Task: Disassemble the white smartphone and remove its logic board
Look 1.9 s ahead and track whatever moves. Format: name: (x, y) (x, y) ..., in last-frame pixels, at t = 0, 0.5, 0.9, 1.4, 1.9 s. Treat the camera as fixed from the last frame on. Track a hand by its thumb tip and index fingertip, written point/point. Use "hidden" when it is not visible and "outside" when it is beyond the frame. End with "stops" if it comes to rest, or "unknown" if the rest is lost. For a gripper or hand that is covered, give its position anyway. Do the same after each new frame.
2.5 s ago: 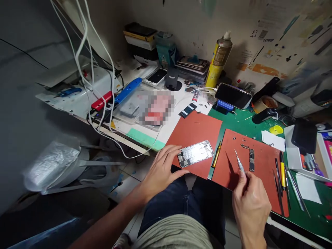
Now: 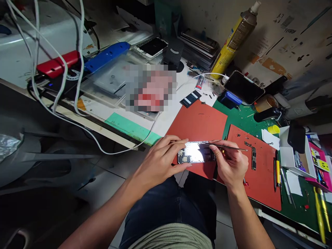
opened smartphone chassis: (197, 152) (196, 153) (197, 153) (205, 155) (206, 156)
metal tweezers: (225, 147) (225, 145) (224, 144) (225, 144) (245, 154)
left hand: (187, 162)/(190, 144) (188, 162)/(190, 146) (188, 162)/(190, 146) (198, 157)/(209, 150) (197, 138)/(201, 144)
right hand: (213, 146)/(212, 144) (213, 145)/(213, 144) (214, 145)/(215, 146) (225, 145)/(225, 144) (245, 157)/(243, 153)

